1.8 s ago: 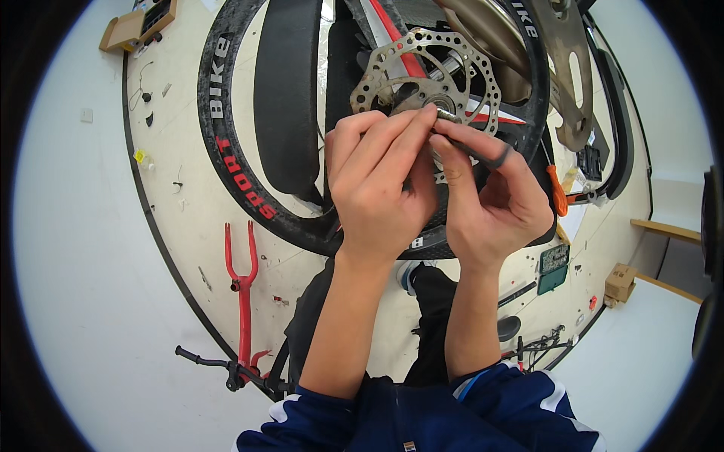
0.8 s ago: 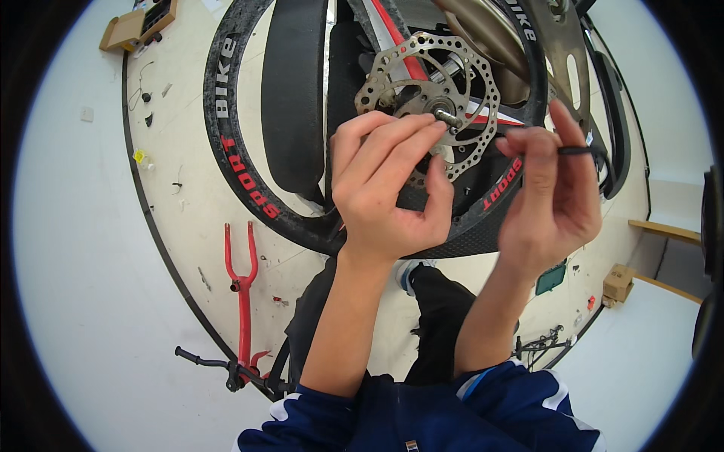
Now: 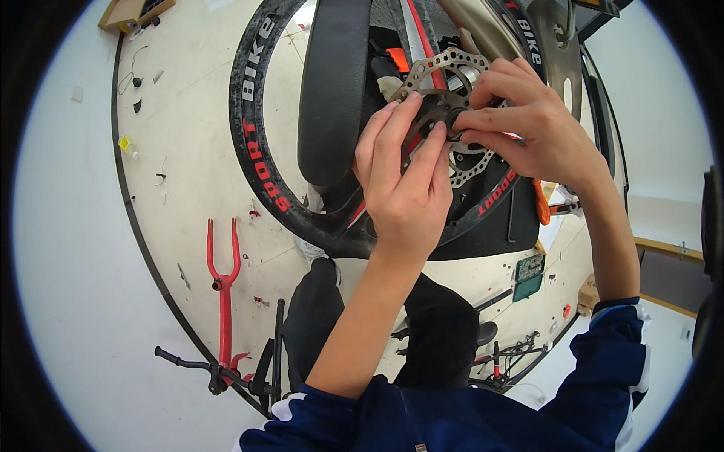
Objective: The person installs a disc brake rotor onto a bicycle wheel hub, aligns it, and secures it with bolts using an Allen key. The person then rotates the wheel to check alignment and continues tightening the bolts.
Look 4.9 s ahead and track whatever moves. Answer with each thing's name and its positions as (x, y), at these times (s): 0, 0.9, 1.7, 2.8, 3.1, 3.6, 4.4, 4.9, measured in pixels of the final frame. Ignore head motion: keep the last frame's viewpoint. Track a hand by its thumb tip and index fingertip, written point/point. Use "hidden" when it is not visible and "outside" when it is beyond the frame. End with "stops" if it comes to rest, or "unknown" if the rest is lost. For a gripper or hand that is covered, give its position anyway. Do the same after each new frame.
long black Allen key: (494, 133) (477, 103) (482, 103) (431, 82) (484, 97) (479, 96) (431, 92) (436, 81)
right hand: (477, 138)/(469, 122) (487, 96)/(485, 85) (490, 103)/(504, 84) (422, 57)/(412, 45) (499, 77)/(505, 72) (506, 66)/(495, 61) (428, 52)/(391, 47) (421, 38)/(406, 32)

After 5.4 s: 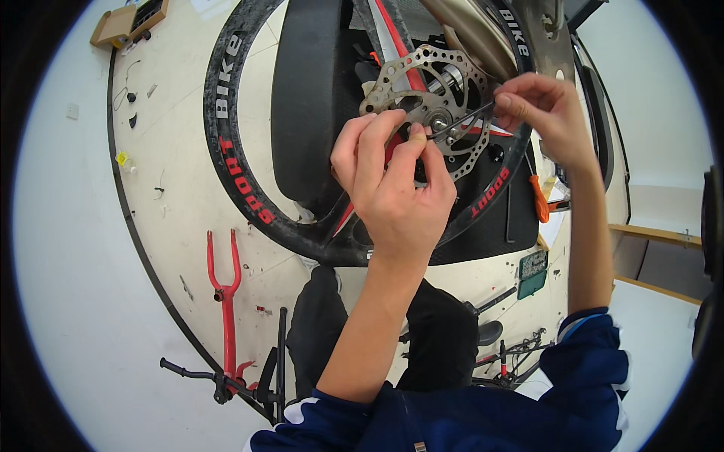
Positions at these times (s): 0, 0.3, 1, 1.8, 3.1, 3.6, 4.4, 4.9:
long black Allen key: (473, 113) (461, 98) (477, 109) (422, 78) (433, 77) (471, 100) (402, 90) (451, 84)
right hand: (500, 99)/(495, 95) (488, 62)/(479, 54) (497, 78)/(491, 80) (420, 26)/(415, 24) (432, 19)/(430, 20) (490, 61)/(481, 58) (372, 31)/(367, 32) (466, 39)/(460, 34)

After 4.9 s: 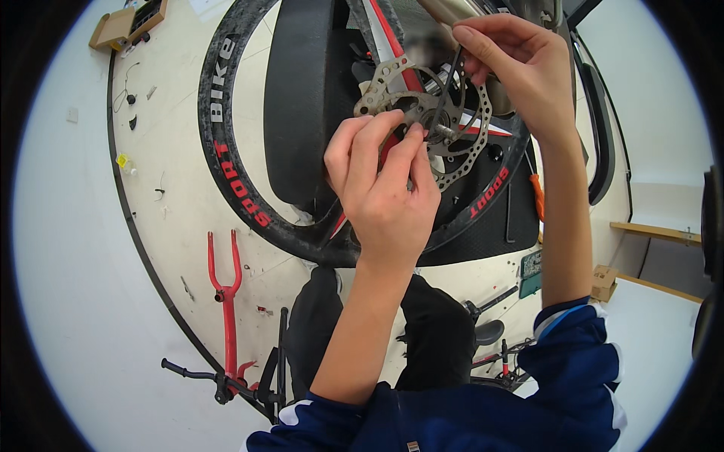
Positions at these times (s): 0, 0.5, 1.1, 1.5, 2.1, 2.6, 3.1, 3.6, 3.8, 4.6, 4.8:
black three-spoke bicycle wheel with brake rotor: (431, 121) (432, 121) (431, 121) (425, 123) (415, 121) (415, 121) (412, 113) (400, 118) (400, 118) (391, 126) (386, 129)
long black Allen key: (448, 82) (436, 74) (451, 85) (490, 137) (517, 183) (518, 186) (485, 171) (487, 178) (487, 168) (475, 139) (477, 146)
left hand: (414, 143)/(416, 129) (415, 142)/(417, 129) (412, 141)/(416, 127) (398, 149)/(411, 126) (442, 205)/(451, 190) (434, 206)/(438, 191) (427, 194)/(411, 187) (432, 197)/(419, 190) (428, 189)/(428, 181) (409, 51)/(402, 45) (398, 53)/(389, 47)
right hand: (463, 37)/(457, 31) (439, 18)/(435, 32) (457, 34)/(455, 46) (586, 105)/(568, 99) (540, 149)/(526, 153) (532, 149)/(517, 154) (471, 121)/(456, 123) (470, 128)/(457, 138) (468, 118)/(456, 127) (454, 98)/(454, 123) (456, 102)/(453, 125)

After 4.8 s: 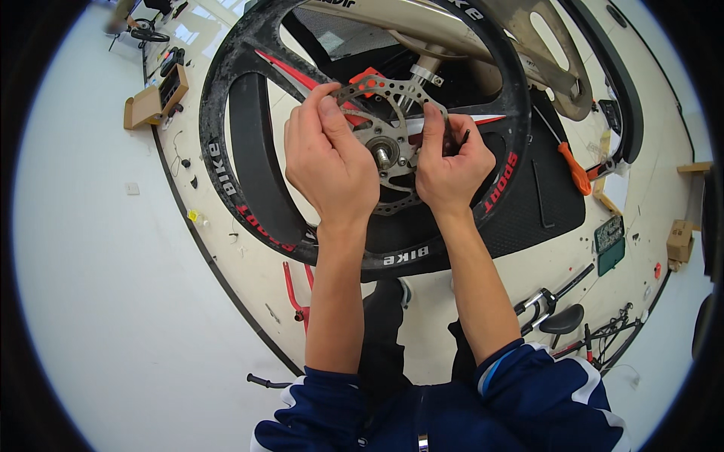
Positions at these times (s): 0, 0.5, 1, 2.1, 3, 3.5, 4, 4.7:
black three-spoke bicycle wheel with brake rotor: (381, 151) (381, 143) (381, 110) (378, 131) (374, 126) (370, 142) hidden hidden
long black Allen key: (463, 142) (462, 127) hidden hidden hidden hidden hidden hidden
left hand: (327, 100)/(331, 91) (350, 99)/(339, 80) (427, 320)/(418, 296) (395, 340)/(388, 339) (412, 348)/(403, 347) (405, 341)/(398, 341) (404, 336)/(397, 334) (393, 336)/(388, 335)
right hand: (423, 108)/(434, 129) (446, 103)/(448, 119) (466, 126)/(455, 129) (348, 189)/(357, 43) (359, 177)/(364, 59) (365, 211)/(388, 23) unknown

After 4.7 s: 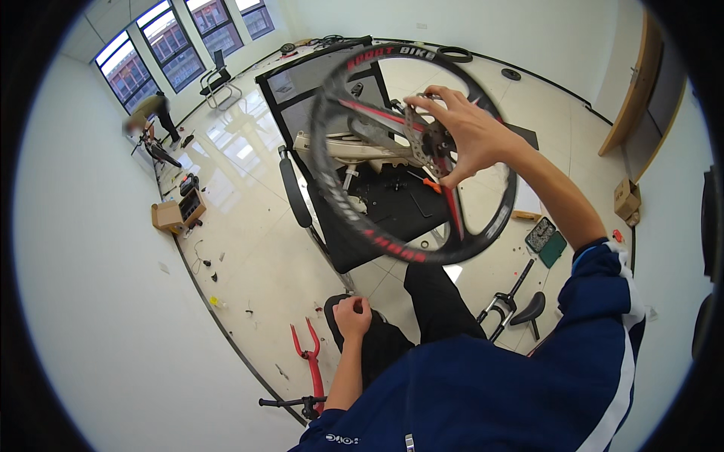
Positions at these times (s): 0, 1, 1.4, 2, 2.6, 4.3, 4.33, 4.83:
black three-spoke bicycle wheel with brake rotor: (423, 144) (505, 172) (507, 174) (490, 163) (379, 174) (363, 194) (360, 196) (357, 199)
left hand: (365, 299)/(362, 301) (366, 298)/(364, 300) (366, 299)/(363, 300) (366, 300)/(364, 302) (371, 301)/(369, 303) (370, 227)/(371, 220) (367, 229)/(369, 222) (373, 232)/(370, 223)
right hand: (448, 177)/(411, 101) (535, 167)/(503, 167) (548, 174)/(505, 146) (520, 198)/(467, 173) (419, 195)/(362, 175) (398, 193)/(397, 192) stops

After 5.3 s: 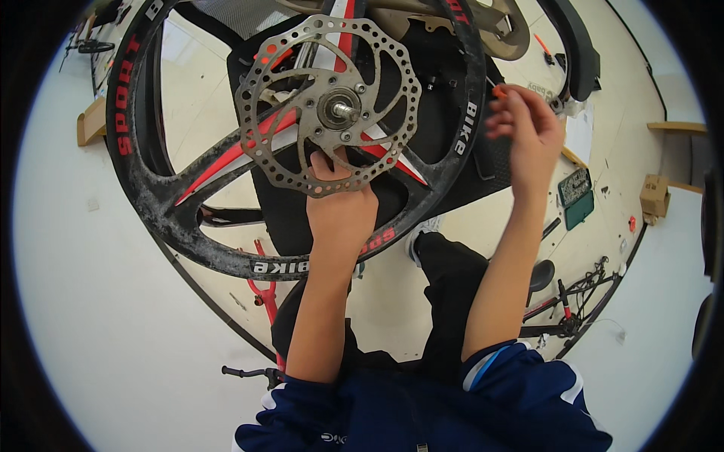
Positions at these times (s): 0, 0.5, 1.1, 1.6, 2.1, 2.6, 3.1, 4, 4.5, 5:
long black Allen key: hidden hidden hidden (375, 200) (373, 202) (372, 204) (411, 212) (477, 168) (482, 121) (408, 78)
small rotor bolt: hidden hidden hidden hidden hidden hidden (389, 217) (312, 106) (326, 104) (331, 105)
left hand: (359, 171)/(341, 146) (363, 171)/(355, 140) (381, 184)/(376, 162) (374, 206)/(371, 200) (380, 208)/(374, 200) (378, 211)/(366, 204) (383, 226)/(377, 220) (311, 121)/(301, 107) (319, 119)/(303, 101) (329, 119)/(313, 98)
right hand: (501, 96)/(491, 92) (476, 156)/(482, 146) (493, 121)/(501, 115) (454, 149)/(451, 147) (406, 173)/(405, 173) (393, 185)/(393, 189) (402, 212)/(391, 212) (478, 176)/(458, 166) (485, 125)/(458, 111) (394, 70)/(381, 68)

